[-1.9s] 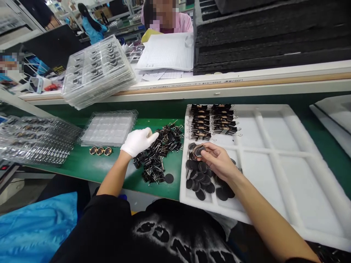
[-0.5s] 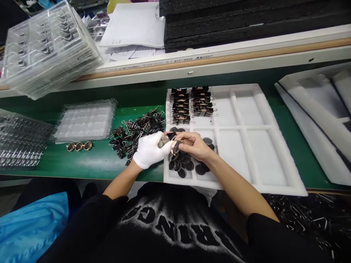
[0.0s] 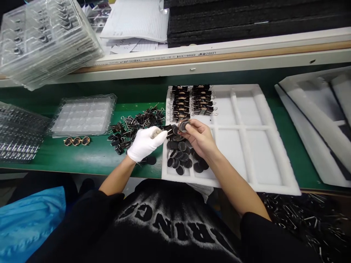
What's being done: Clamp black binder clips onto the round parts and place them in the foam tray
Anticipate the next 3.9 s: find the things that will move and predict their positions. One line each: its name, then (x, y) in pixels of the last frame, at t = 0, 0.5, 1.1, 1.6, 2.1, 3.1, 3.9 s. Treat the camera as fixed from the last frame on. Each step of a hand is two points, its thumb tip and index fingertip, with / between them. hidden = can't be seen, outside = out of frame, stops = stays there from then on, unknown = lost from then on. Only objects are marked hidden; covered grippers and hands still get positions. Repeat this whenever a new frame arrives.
gold ring case with black disc: (184, 127) (180, 131) (189, 128) (172, 143) (182, 134) (180, 144) (185, 137)
black binder clip: (171, 131) (173, 132) (189, 135) (176, 147) (183, 144) (186, 144) hidden
black binder clip: hidden hidden (140, 118) (162, 135) (172, 128) (168, 142) (176, 137)
left hand: (166, 133)/(160, 141) (171, 133)/(166, 143) (143, 120)/(140, 119) (167, 134)/(160, 136) (173, 138)/(162, 143) (161, 146)/(147, 149) (174, 124)/(173, 141)
right hand: (184, 126)/(183, 126) (180, 129)/(181, 126) (188, 120)/(186, 124) (169, 147)/(166, 146) (179, 132)/(177, 133) (174, 150)/(174, 148) (184, 134)/(180, 137)

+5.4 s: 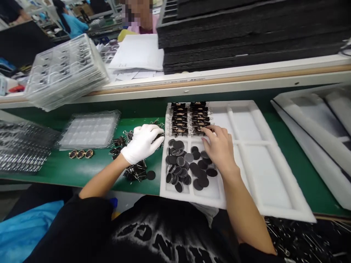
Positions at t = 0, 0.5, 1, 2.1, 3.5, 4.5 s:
gold ring case: (73, 154) (73, 154) (73, 154) (94, 160) (176, 150) (186, 146)
black round disc: hidden hidden hidden (198, 153) (180, 149) (187, 144)
left hand: (162, 138)/(163, 134) (155, 150)/(156, 147) (142, 149)/(144, 143) (107, 161)/(100, 153) (182, 155)/(180, 143) (141, 146)/(141, 145)
right hand: (206, 138)/(201, 131) (207, 131)/(203, 131) (203, 140)/(203, 135) (196, 157)/(200, 150) (179, 151)/(177, 140) (185, 144)/(188, 141)

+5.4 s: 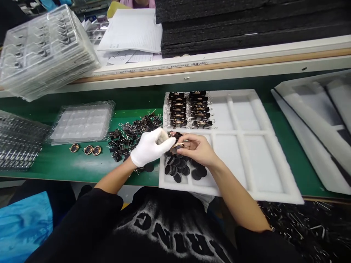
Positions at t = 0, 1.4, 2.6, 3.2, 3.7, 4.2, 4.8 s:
gold ring case: (178, 146) (197, 130) (179, 145) (182, 149) (186, 151) (188, 148) (200, 139)
black round disc: (179, 148) (198, 129) (179, 145) (182, 149) (186, 150) (188, 146) (199, 137)
black binder clip: (175, 137) (190, 137) (185, 151) (190, 151) (191, 151) (195, 148) (209, 139)
black binder clip: hidden (146, 128) (164, 141) (170, 149) (178, 151) (180, 148) (193, 138)
left hand: (174, 139)/(164, 142) (149, 131)/(143, 136) (169, 143)/(161, 147) (162, 147)/(158, 153) (167, 148)/(160, 154) (174, 147)/(166, 148) (190, 136)/(179, 138)
right hand: (176, 152)/(178, 146) (193, 129)/(194, 129) (174, 148)/(173, 145) (178, 158)/(180, 152) (180, 160)/(182, 156) (186, 156)/(189, 153) (200, 146)/(201, 144)

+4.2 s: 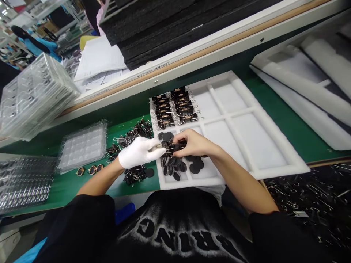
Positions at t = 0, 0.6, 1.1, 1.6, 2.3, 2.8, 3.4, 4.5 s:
gold ring case: (178, 145) (185, 134) (186, 117) (191, 101) (198, 83) (198, 87) stops
black round disc: (178, 144) (184, 133) (186, 115) (191, 100) (197, 82) (198, 86) stops
black binder clip: (183, 144) (193, 133) (193, 117) (198, 100) (203, 82) (202, 85) stops
black binder clip: (170, 148) (178, 135) (183, 116) hidden hidden (194, 89) stops
gold ring case: (100, 169) (100, 169) (100, 169) (100, 169) (100, 169) (101, 170) (102, 171) (167, 141)
black round disc: hidden hidden hidden hidden hidden (197, 140) (199, 140) (169, 140)
left hand: (162, 148)/(156, 151) (172, 135)/(164, 138) (190, 111)/(182, 120) unknown
right hand: (175, 154)/(177, 150) (184, 141)/(185, 139) (197, 114)/(187, 113) (210, 112)/(217, 104) (213, 111)/(213, 108) (193, 142)/(189, 138) (193, 142)/(197, 137) (167, 144)/(166, 135)

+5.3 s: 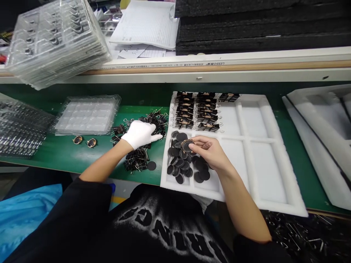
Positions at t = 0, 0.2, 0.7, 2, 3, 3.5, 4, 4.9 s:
gold ring case: (187, 146) (186, 147) (185, 148) (205, 131) (213, 132) (186, 151) (186, 155) (195, 151)
black round disc: (188, 145) (187, 146) (186, 148) (201, 131) (209, 130) (184, 150) (184, 155) (192, 150)
black binder clip: hidden hidden (155, 130) (180, 137) (207, 140) (190, 156) (192, 157) (202, 152)
black binder clip: hidden hidden hidden hidden (155, 129) (174, 141) (177, 144) (181, 152)
left hand: (159, 133)/(148, 132) (156, 131)/(148, 132) (156, 133)/(149, 136) (175, 140)/(165, 148) (157, 130)/(146, 134) (175, 140)/(163, 147) (172, 148)/(163, 149) (173, 149)/(163, 151)
right hand: (187, 145)/(187, 143) (186, 146)/(186, 144) (186, 147)/(185, 145) (204, 130)/(200, 131) (211, 126)/(208, 130) (182, 152)/(178, 147) (180, 158)/(177, 153) (190, 153)/(187, 151)

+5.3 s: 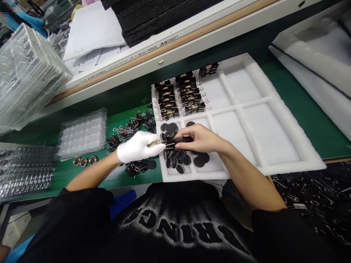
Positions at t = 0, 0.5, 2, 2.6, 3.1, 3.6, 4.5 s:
gold ring case: (179, 142) (174, 125) (195, 74) (201, 75) (202, 76) (207, 75) (207, 79)
black round disc: (179, 141) (174, 123) hidden (202, 74) (203, 75) (208, 73) (206, 78)
black binder clip: (187, 140) hidden (214, 73) (213, 73) (214, 72) (216, 73) (213, 77)
black binder clip: (170, 145) (170, 128) hidden hidden hidden hidden (200, 82)
left hand: (162, 145)/(152, 149) (178, 122)/(179, 123) (200, 73)/(194, 70) (199, 82)/(195, 78) (200, 79)/(195, 74) (208, 82)/(202, 76) (141, 104)/(141, 106)
right hand: (175, 146)/(174, 144) (182, 126)/(176, 116) (202, 110)/(206, 105) (202, 109)/(206, 105) (202, 110)/(206, 105) (202, 110)/(207, 105) (203, 112)/(209, 106)

